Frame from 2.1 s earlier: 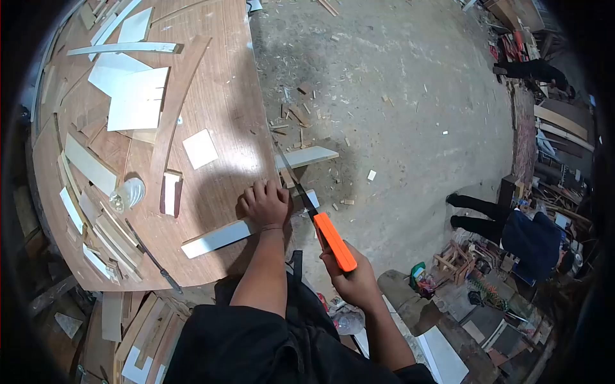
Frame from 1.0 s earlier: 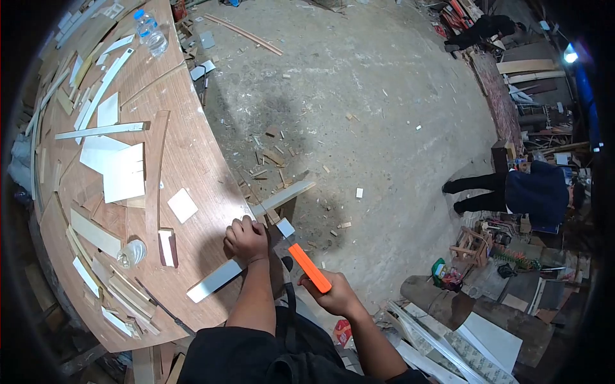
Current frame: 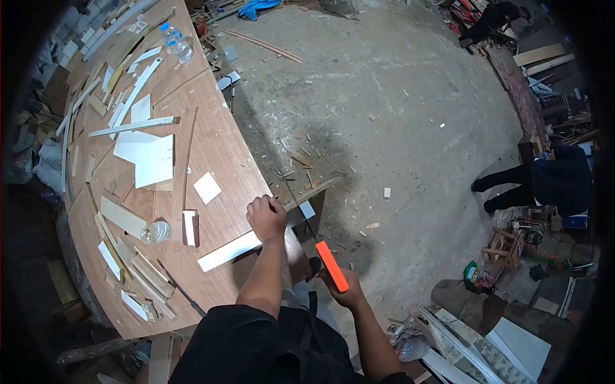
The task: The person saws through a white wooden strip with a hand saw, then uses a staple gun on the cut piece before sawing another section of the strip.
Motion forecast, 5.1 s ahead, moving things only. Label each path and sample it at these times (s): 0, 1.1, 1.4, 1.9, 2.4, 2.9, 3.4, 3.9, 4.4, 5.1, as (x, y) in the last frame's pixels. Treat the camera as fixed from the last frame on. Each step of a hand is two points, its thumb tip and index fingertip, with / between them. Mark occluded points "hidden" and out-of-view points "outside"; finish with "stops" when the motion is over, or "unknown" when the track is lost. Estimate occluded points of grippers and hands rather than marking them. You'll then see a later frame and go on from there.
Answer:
hand saw with orange handle: (325, 252) (329, 260) (329, 258) (325, 263) (337, 301) (352, 331) (354, 350) (387, 325) (326, 240) (319, 240)
right hand: (322, 276)/(320, 275) (323, 280)/(321, 278) (324, 277)/(322, 276) (319, 283)/(318, 280) (331, 319)/(329, 316) (346, 348)/(344, 344) (353, 369)/(352, 367) (374, 348)/(380, 350) (323, 267)/(328, 272) (316, 263)/(319, 264)

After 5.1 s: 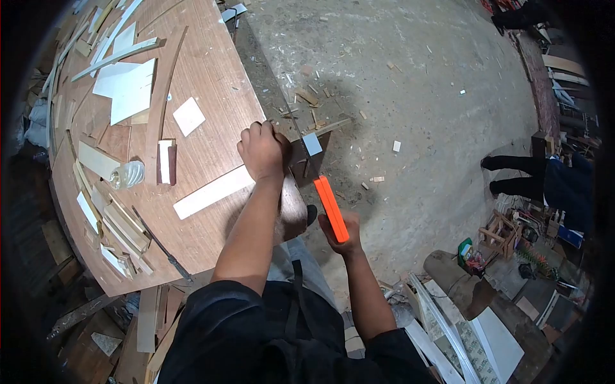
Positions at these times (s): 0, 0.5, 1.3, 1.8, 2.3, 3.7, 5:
hand saw with orange handle: (324, 189) (320, 191) (345, 299) (363, 332) (392, 340) (335, 138) (311, 143)
white wooden strip: (241, 178) (240, 176) (244, 171) (243, 170) (242, 169) (237, 174) (234, 188)
left hand: (273, 134)/(268, 130) (271, 135)/(267, 131) (272, 132)/(270, 130) (274, 134)/(272, 132) (284, 134)/(281, 136) (282, 133)/(280, 137) (269, 136)/(262, 131)
right hand: (317, 218)/(322, 220) (313, 220)/(318, 222) (336, 318)/(341, 320) (352, 355)/(359, 356) outside/(400, 376) (366, 200)/(356, 203) (322, 221)/(318, 201)

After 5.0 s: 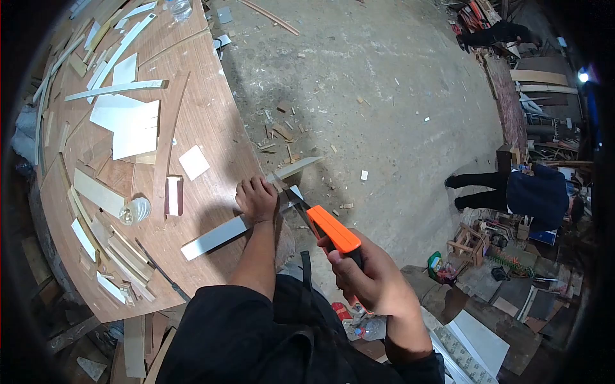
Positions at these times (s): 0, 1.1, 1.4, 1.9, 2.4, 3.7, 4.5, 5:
hand saw with orange handle: (321, 217) (330, 250) (340, 262) (306, 228) (314, 222) (310, 223) (317, 225) (330, 242)
right hand: (331, 257)/(324, 245) (332, 296)/(337, 278) (340, 294)/(344, 292) (300, 258)/(309, 265) (313, 246)/(321, 257) (313, 249)/(324, 259) (318, 252)/(322, 258) (328, 269)/(335, 275)

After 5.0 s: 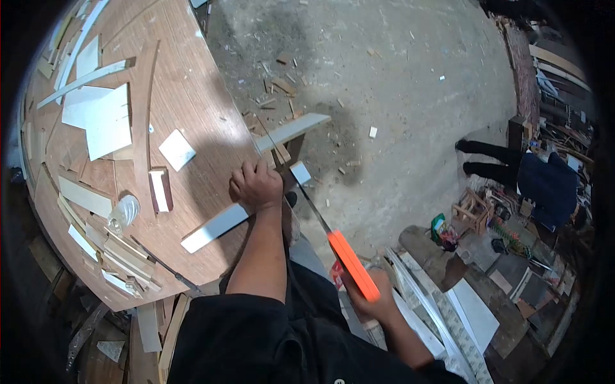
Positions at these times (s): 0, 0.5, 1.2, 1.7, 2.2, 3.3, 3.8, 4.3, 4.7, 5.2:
hand saw with orange handle: (341, 246) (363, 276) (323, 215) (331, 235) (328, 235) (327, 218) (320, 231) (317, 220) (312, 216) (303, 200)
white wooden strip: (238, 212) (240, 210) (241, 211) (239, 212) (238, 211) (224, 208) (218, 210) (219, 206) stops
left hand: (261, 167)/(262, 165) (264, 168)/(263, 166) (257, 165)/(258, 163) (262, 165)/(262, 163) (264, 164)/(262, 161) (277, 193)/(277, 179) (263, 184)/(265, 178) (267, 184)/(266, 176) (273, 181)/(266, 172) (268, 177)/(265, 172)
right hand: (338, 280)/(345, 283) (360, 308)/(364, 307) (327, 248)/(334, 251) (332, 258)/(337, 263) (327, 255)/(333, 262) (321, 254)/(323, 247) (314, 261)/(319, 258) (315, 254)/(316, 249) (309, 249)/(317, 248) (302, 235)/(317, 240)

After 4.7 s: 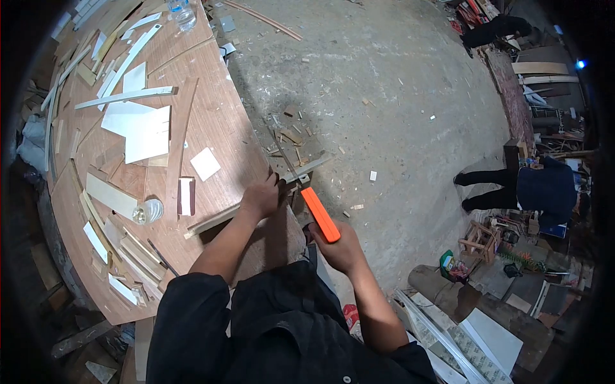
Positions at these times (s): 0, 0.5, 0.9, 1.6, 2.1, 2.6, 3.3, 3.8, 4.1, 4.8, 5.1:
hand saw with orange handle: (312, 201) (304, 180) (308, 190) (340, 249) (341, 247) (352, 258) (358, 248) (367, 251) (371, 247) (369, 255) (357, 228)
right hand: (310, 226)/(318, 231) (303, 205)/(316, 215) (309, 213)/(315, 222) (338, 281)/(345, 284) (338, 281)/(349, 288) (346, 295)/(354, 296) (358, 293)/(365, 280) (368, 294)/(376, 291) (364, 296)/(376, 290) (374, 310)/(391, 304) (362, 286)/(388, 282)

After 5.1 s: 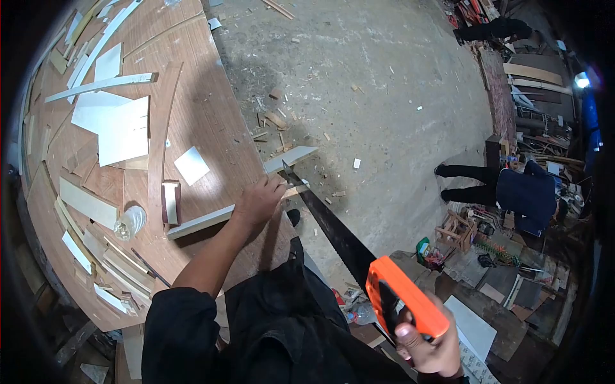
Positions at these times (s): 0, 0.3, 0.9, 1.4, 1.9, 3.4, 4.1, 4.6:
hand saw with orange handle: (384, 271) (396, 237) (357, 267) (338, 244) (337, 231) (349, 244) (340, 248) (347, 257)
right hand: (394, 329)/(410, 319) (442, 268)/(440, 268) (356, 312)/(366, 303) (339, 279)/(342, 264) (338, 262)/(339, 256) (353, 278)/(355, 272) (344, 285)/(348, 270) (344, 291)/(350, 284)

